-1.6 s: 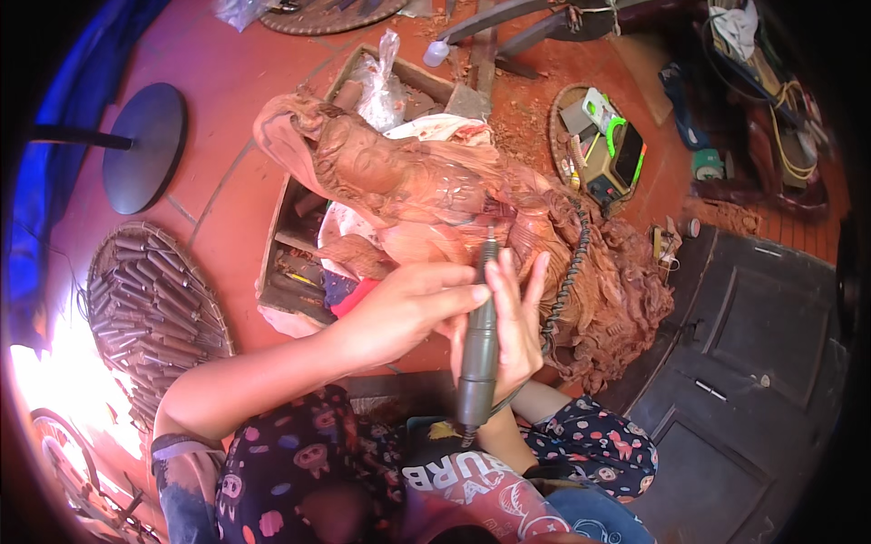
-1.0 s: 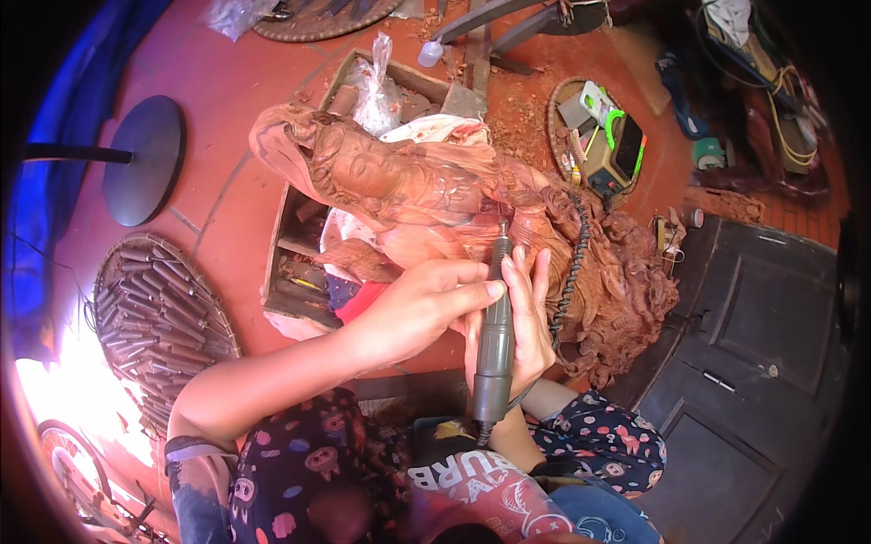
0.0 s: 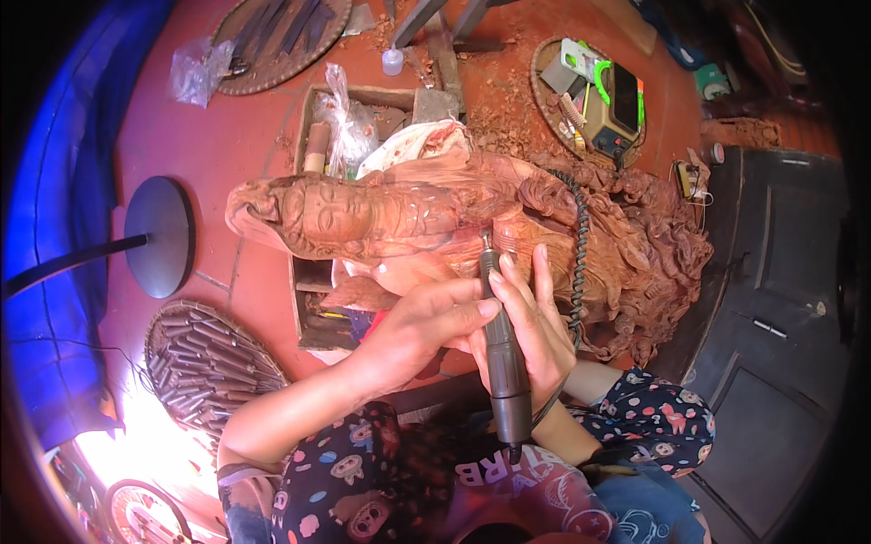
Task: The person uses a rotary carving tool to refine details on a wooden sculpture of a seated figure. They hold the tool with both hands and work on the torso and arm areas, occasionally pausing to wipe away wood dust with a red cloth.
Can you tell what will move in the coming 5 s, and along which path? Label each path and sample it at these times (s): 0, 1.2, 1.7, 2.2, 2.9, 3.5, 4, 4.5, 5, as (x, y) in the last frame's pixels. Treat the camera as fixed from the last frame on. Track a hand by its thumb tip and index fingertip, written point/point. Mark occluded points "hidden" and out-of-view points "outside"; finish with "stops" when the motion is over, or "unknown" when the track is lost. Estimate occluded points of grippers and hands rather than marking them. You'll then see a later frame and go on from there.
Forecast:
dark handheld rotary carving tool: (501, 343) (475, 346) (487, 341) (480, 343) (467, 350) (475, 347) (477, 349) (476, 348) (463, 354)
left hand: (489, 301)/(511, 315) (463, 306)/(485, 313) (476, 309)/(494, 313) (468, 304)/(490, 308) (452, 311)/(474, 307) (465, 304)/(484, 311) (466, 305)/(484, 311) (468, 305)/(484, 314) (449, 306)/(468, 316)
right hand: (476, 320)/(500, 273) (460, 329)/(479, 280) (467, 327)/(491, 278) (461, 330)/(480, 281) (461, 333)/(471, 281) (463, 332)/(481, 279) (465, 330)/(481, 280) (462, 334)/(479, 282) (450, 335)/(466, 284)

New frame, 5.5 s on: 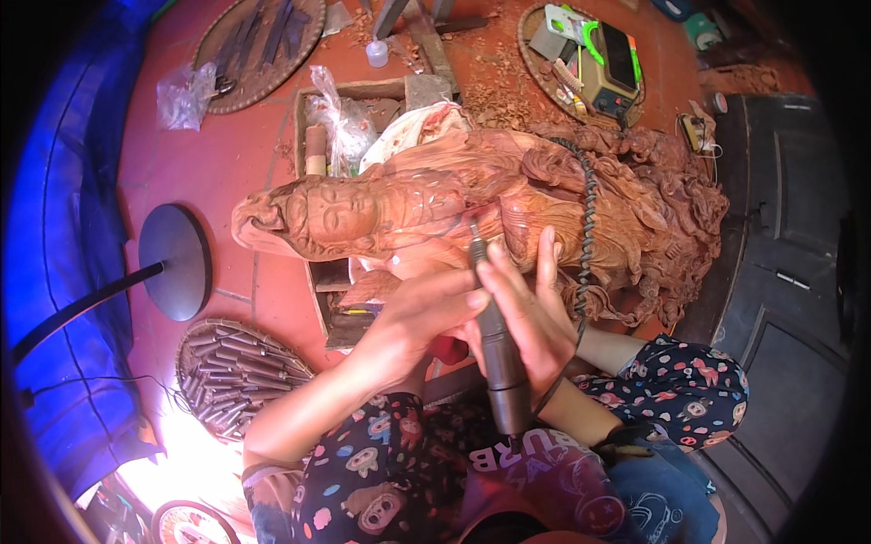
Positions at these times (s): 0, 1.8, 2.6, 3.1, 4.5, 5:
dark handheld rotary carving tool: (495, 333) (493, 337) (486, 329) (509, 319) (483, 328) (466, 333)
left hand: (478, 289)/(496, 301) (479, 294)/(503, 294) (472, 292)/(496, 292) (494, 281)/(511, 293) (466, 301)/(486, 306) (448, 302)/(472, 297)
right hand: (476, 314)/(492, 262) (472, 314)/(486, 265) (469, 310)/(479, 262) (478, 304)/(501, 252) (460, 319)/(469, 268) (450, 320)/(448, 270)

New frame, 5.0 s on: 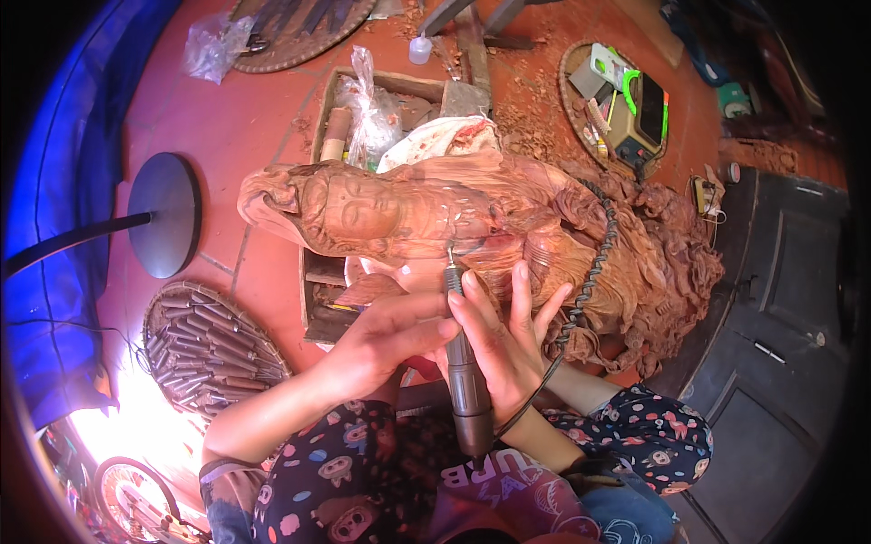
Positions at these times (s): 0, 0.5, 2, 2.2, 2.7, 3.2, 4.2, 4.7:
dark handheld rotary carving tool: (463, 356) (469, 355) (503, 358) (509, 358) (501, 358) (488, 362) (514, 363) (518, 364)
left hand: (453, 323)/(473, 321) (459, 321)/(478, 319) (490, 324)/(505, 331) (503, 319)/(507, 339) (499, 316)/(509, 331) (486, 324)/(499, 334) (510, 322)/(520, 331) (508, 325)/(523, 333)
right hand: (447, 340)/(458, 291) (448, 336)/(465, 289) (479, 341)/(507, 292) (487, 337)/(520, 290) (485, 338)/(511, 292) (472, 342)/(498, 294) (484, 332)/(517, 291) (486, 332)/(518, 290)

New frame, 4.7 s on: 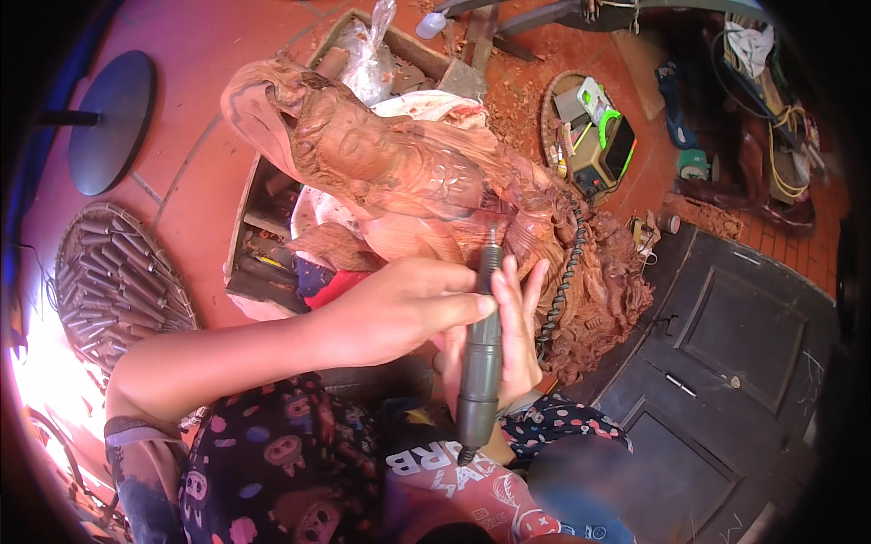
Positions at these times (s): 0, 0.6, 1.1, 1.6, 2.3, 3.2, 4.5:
dark handheld rotary carving tool: (482, 345) (479, 341) (483, 339) (485, 336) (462, 344) (397, 335) (413, 320)
left hand: (480, 304)/(485, 316) (477, 302)/(485, 313) (481, 298)/(488, 313) (487, 298)/(495, 309) (470, 292)/(469, 321) (427, 293)/(451, 244) (436, 288)/(458, 232)
right hand: (453, 308)/(496, 269) (448, 306)/(493, 269) (455, 306)/(495, 268) (461, 303)/(505, 263) (438, 308)/(477, 268) (323, 351)/(346, 351) (345, 317)/(368, 316)

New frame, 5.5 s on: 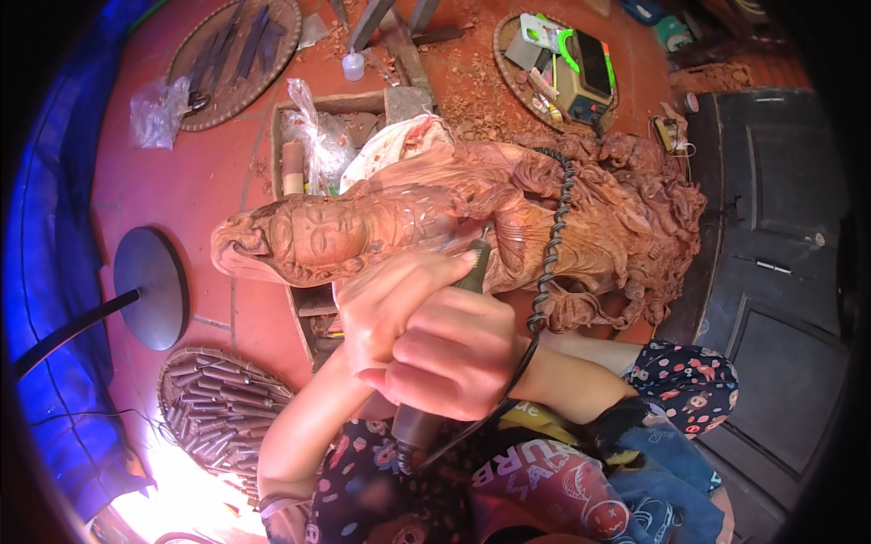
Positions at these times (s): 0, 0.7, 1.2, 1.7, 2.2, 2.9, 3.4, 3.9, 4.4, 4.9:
dark handheld rotary carving tool: (444, 350) (436, 358) (498, 392) (574, 377) (489, 406) (412, 415) (386, 423) (403, 392) (433, 394) (472, 393)
left hand: (452, 306)/(457, 255) (434, 325)/(433, 288) (474, 393)/(487, 387) (527, 390)/(522, 382) (457, 374)/(502, 383) (341, 398)/(390, 381) (297, 408)/(348, 394) (346, 382)/(396, 373) (391, 367)/(453, 361) (437, 374)/(493, 378)
right hand: (392, 371)/(400, 363) (402, 410)/(413, 407) (467, 418)/(479, 424) (529, 391)/(552, 369) (490, 410)/(502, 372) (617, 107)/(628, 98) (592, 103)/(592, 102) (580, 93)/(585, 89) (588, 451)/(573, 427) (465, 445)/(514, 359)

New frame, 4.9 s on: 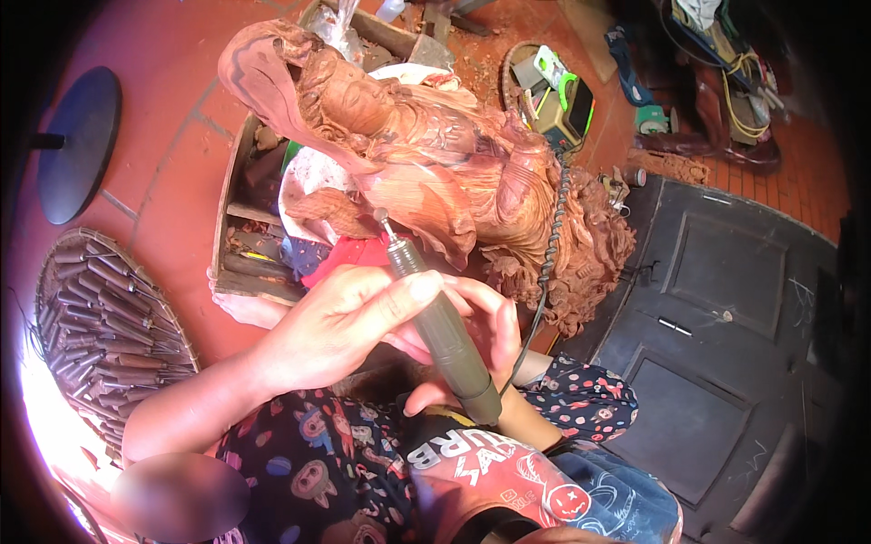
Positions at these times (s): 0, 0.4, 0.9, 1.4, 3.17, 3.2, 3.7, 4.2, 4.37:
dark handheld rotary carving tool: (441, 326) (436, 326) (454, 326) (450, 324) (397, 312) (409, 318) (412, 346) (429, 352) (447, 353)
left hand: (433, 279)/(464, 315) (424, 278)/(449, 314) (456, 288)/(466, 324) (458, 293)/(469, 316) (417, 341)/(399, 294) (428, 349)/(411, 299) (461, 399)/(408, 344) (466, 383)/(448, 314) (438, 337)/(399, 304)
right hand: (397, 404)/(502, 290) (401, 401)/(444, 311) (416, 394)/(455, 315) (413, 383)/(449, 320) (449, 412)/(477, 318) (438, 405)/(464, 312) (405, 406)/(412, 369) (441, 421)/(436, 381) (437, 416)/(425, 368)

